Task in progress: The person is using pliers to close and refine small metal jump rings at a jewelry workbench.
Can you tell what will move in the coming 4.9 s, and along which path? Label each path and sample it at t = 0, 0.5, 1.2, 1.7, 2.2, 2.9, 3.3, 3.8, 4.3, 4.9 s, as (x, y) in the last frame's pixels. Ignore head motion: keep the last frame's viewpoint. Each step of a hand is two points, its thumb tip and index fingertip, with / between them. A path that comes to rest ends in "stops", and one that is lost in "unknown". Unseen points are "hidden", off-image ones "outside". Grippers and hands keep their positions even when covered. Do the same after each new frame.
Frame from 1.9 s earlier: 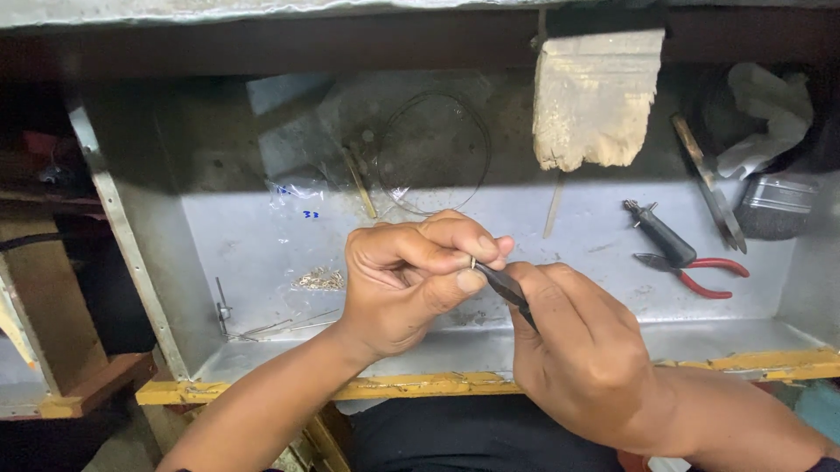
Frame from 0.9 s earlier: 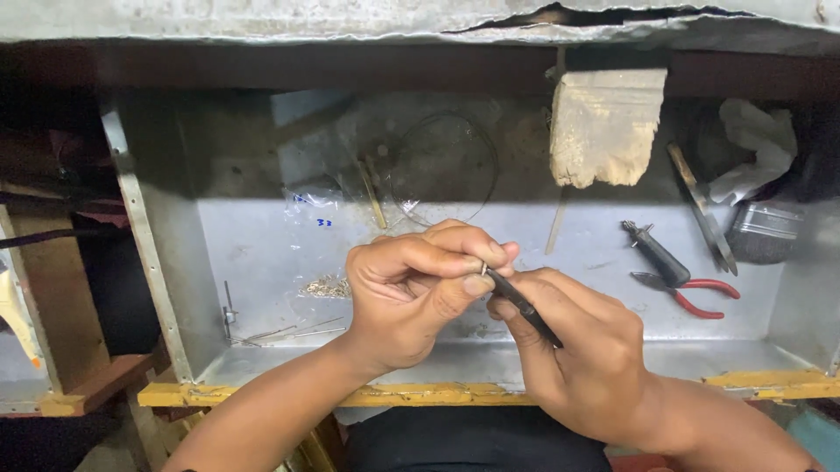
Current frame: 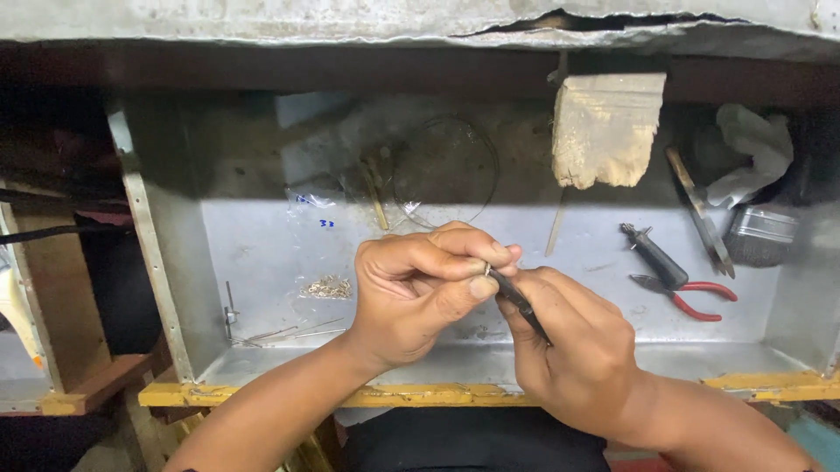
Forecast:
pliers with one black and one red handle: (521, 305) (593, 308) (588, 329) (589, 287) (583, 257) (572, 292) (511, 337) (508, 334) (504, 325) (503, 327)
small metal jewelry link: (487, 269) (506, 275) (532, 291) (524, 279) (524, 270) (497, 279) (465, 290) (469, 299) (470, 292) (472, 292)
left hand: (485, 286)/(478, 278) (499, 288)/(496, 278) (515, 296)/(524, 281) (506, 281)/(516, 275) (506, 275)/(514, 267) (487, 267)/(492, 272) (458, 275)/(468, 277) (463, 284)/(475, 291) (465, 273)/(474, 280) (467, 272)/(474, 281)
right hand: (510, 297)/(501, 279) (540, 293)/(534, 276) (546, 298)/(549, 292) (535, 280)/(537, 292) (538, 271)/(540, 283) (520, 293)/(516, 298) (490, 360)/(462, 348) (489, 357)/(467, 361) (482, 344)/(470, 355) (482, 346)/(463, 357)

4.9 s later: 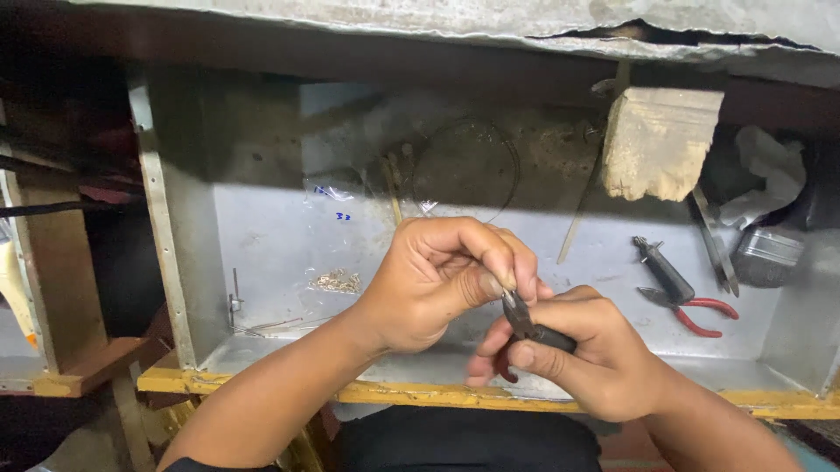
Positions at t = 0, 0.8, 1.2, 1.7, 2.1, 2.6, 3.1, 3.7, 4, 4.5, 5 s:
pliers with one black and one red handle: (530, 332) (530, 329) (529, 330) (527, 332) (532, 326) (567, 303) (590, 280) (600, 269) (596, 261) (589, 260) (604, 285)
small metal jewelry link: (508, 295) (509, 294) (508, 295) (507, 295) (503, 268) (506, 275) (528, 265) (553, 283) (564, 281) (579, 275) (546, 278)
left hand: (504, 275)/(509, 284) (507, 277)/(508, 282) (506, 276)/(510, 284) (504, 279)/(510, 286) (496, 254)/(503, 259) (501, 261)/(500, 267) (512, 259)/(518, 260) (543, 284)/(545, 275) stops
right hand: (511, 350)/(486, 359) (508, 349)/(489, 356) (510, 347)/(499, 361) (505, 346)/(504, 370) (514, 341)/(486, 339) (547, 320)/(510, 314) (550, 287)/(539, 284) (560, 284)/(558, 298) (569, 283)/(567, 299) (583, 277)/(576, 294) (557, 281)/(552, 288)

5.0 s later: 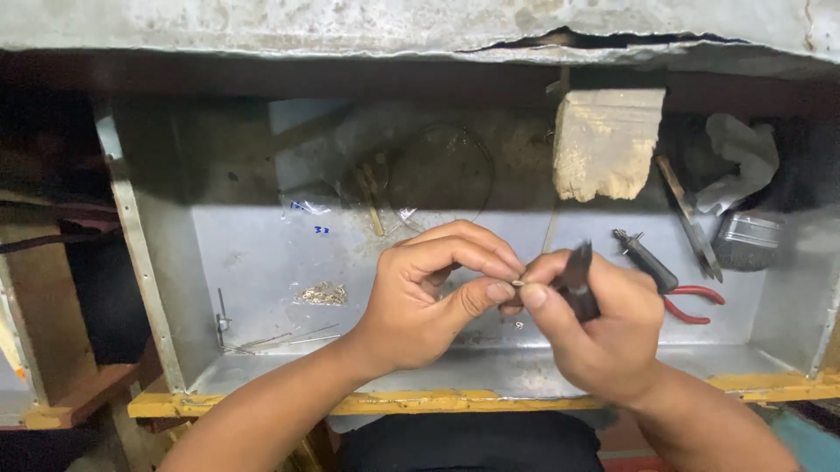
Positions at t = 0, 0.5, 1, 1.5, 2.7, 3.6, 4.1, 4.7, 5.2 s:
pliers with one black and one red handle: (576, 285) (567, 340) (576, 337) (572, 331) (563, 286) (517, 340) (509, 339) (504, 334) (593, 326)
small metal jewelry link: (517, 282) (514, 299) (511, 310) (513, 305) (513, 297) (480, 295) (479, 306) (477, 304) (488, 255)
left hand: (508, 287)/(512, 282) (507, 291)/(514, 291) (505, 300)/(511, 300) (510, 299)/(514, 299) (507, 295)/(509, 291) (477, 283)/(482, 283) (478, 294)/(482, 293) (478, 285)/(481, 293) (478, 246)/(482, 254)
right hand: (529, 283)/(526, 290) (524, 301)/(536, 307) (510, 313)/(529, 306) (522, 315)/(527, 302) (521, 302)/(523, 301) (503, 364)/(467, 346) (494, 363)/(466, 358) (490, 355)/(486, 368) (576, 347)/(533, 360)

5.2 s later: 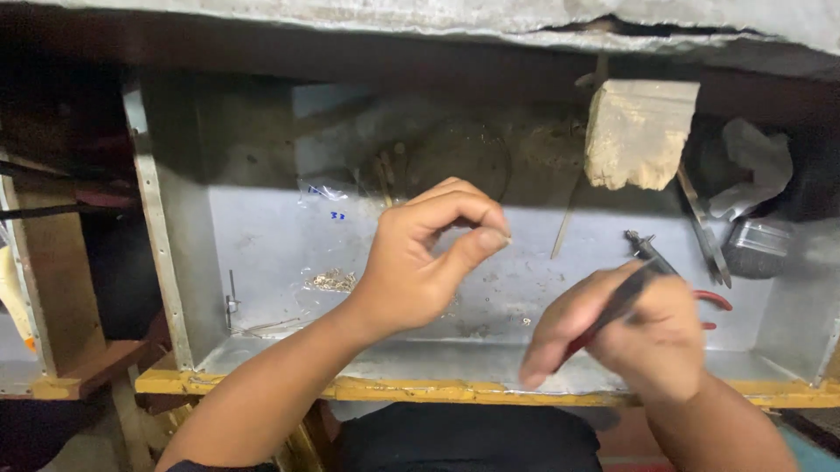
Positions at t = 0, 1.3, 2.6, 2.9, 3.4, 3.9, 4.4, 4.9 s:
pliers with one black and one red handle: (614, 308) (646, 243) (541, 257) (542, 251) (542, 284) (541, 285) (580, 265) (588, 267)
tiny metal jump ring: hidden hidden (507, 239) (508, 231) (507, 255) (505, 257) (566, 212) (577, 214)
left hand: (499, 230)/(502, 239) (484, 303)/(478, 319) (498, 248)/(495, 248) (505, 242)/(501, 244) (515, 268)/(521, 250) (510, 263)/(517, 256) (510, 240)/(514, 236) (444, 269)/(435, 282)
right hand: (599, 327)/(550, 342) (634, 256)/(594, 245) (553, 238)/(529, 236) (558, 234)/(536, 228) (518, 281)/(513, 265) (516, 277)/(517, 267) (548, 261)/(539, 246) (559, 263)/(543, 254)

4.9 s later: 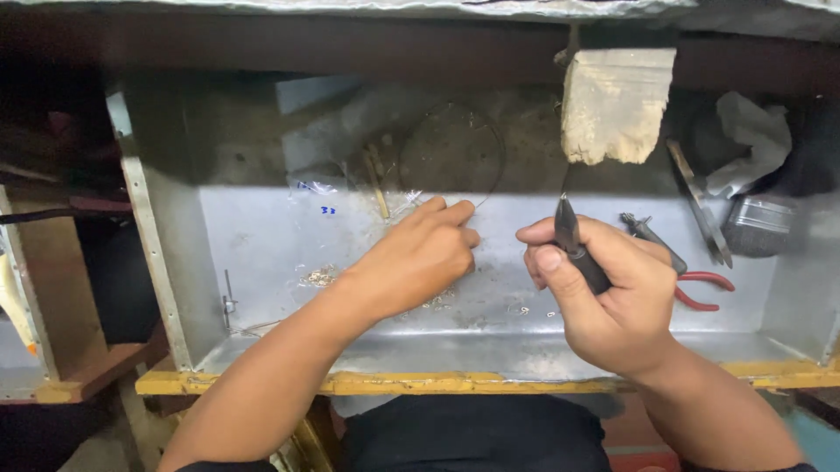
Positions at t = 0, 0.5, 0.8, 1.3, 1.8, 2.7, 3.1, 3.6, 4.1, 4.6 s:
pliers with one black and one red handle: (576, 249) (567, 263) (570, 257) (567, 262) (532, 287) (525, 296) (529, 300) (532, 299) (532, 303) (544, 290)
tiny metal jump ring: (563, 195) hidden hidden hidden (497, 257) (493, 264) (495, 268) (497, 267) (494, 273) hidden
small metal jewelry link: hidden (507, 240) (516, 253) (515, 256) (488, 258) (484, 263) (483, 268) (487, 267) (483, 272) (492, 266)
left hand: (439, 261)/(430, 274) (504, 233)/(500, 243) (503, 244)/(508, 251) (499, 270)/(506, 254) (481, 278)/(475, 263) (476, 285)/(470, 269) (470, 274)/(464, 271) (485, 262)/(475, 263) (476, 268)/(466, 271) (482, 266)/(476, 267)
right hand: (546, 246)/(531, 238) (533, 255)/(530, 241) (532, 250)/(532, 252) (535, 259)/(531, 261) (506, 287)/(509, 292) (503, 296)/(504, 304) (504, 306)/(496, 297) (508, 308)/(488, 293) (504, 314)/(497, 299) (515, 298)/(501, 282)

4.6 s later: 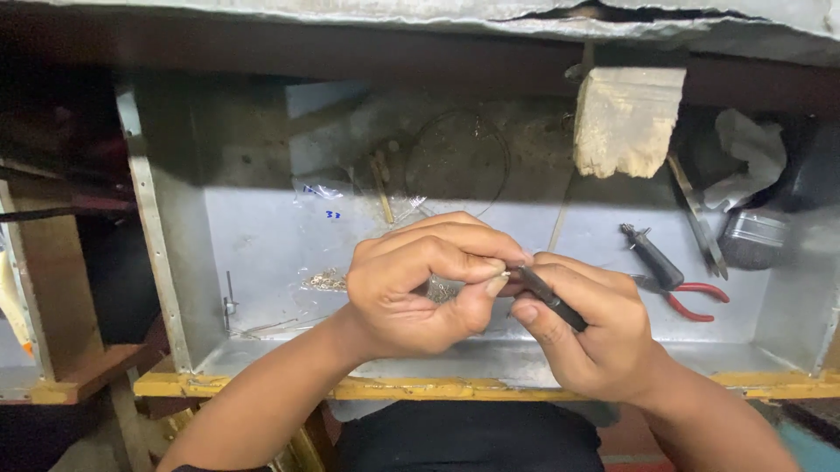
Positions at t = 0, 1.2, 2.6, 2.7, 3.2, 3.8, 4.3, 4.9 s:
pliers with one black and one red handle: (551, 299) (561, 295) (586, 263) (583, 268) (542, 296) (536, 299) (537, 291) (532, 285)
tiny metal jump ring: hidden hidden (588, 203) (581, 208) (542, 233) (501, 260) (501, 252) (496, 245)
small metal jewelry link: (505, 274) hidden (528, 274) (514, 272) (501, 247) (504, 257) (507, 248) (501, 241)
left hand: (495, 274)/(489, 275) (499, 243)/(505, 231) (525, 280)/(520, 279) (519, 278)/(499, 283) (490, 259)/(480, 263) (490, 272)/(484, 268) (494, 257)/(490, 257) (487, 241)/(489, 253)
right hand: (524, 306)/(508, 290) (530, 299)/(516, 283) (543, 267)/(542, 282) (538, 274)/(540, 286) (505, 310)/(512, 319) (503, 316)/(511, 333) (508, 303)/(512, 323) (507, 293)/(492, 300)

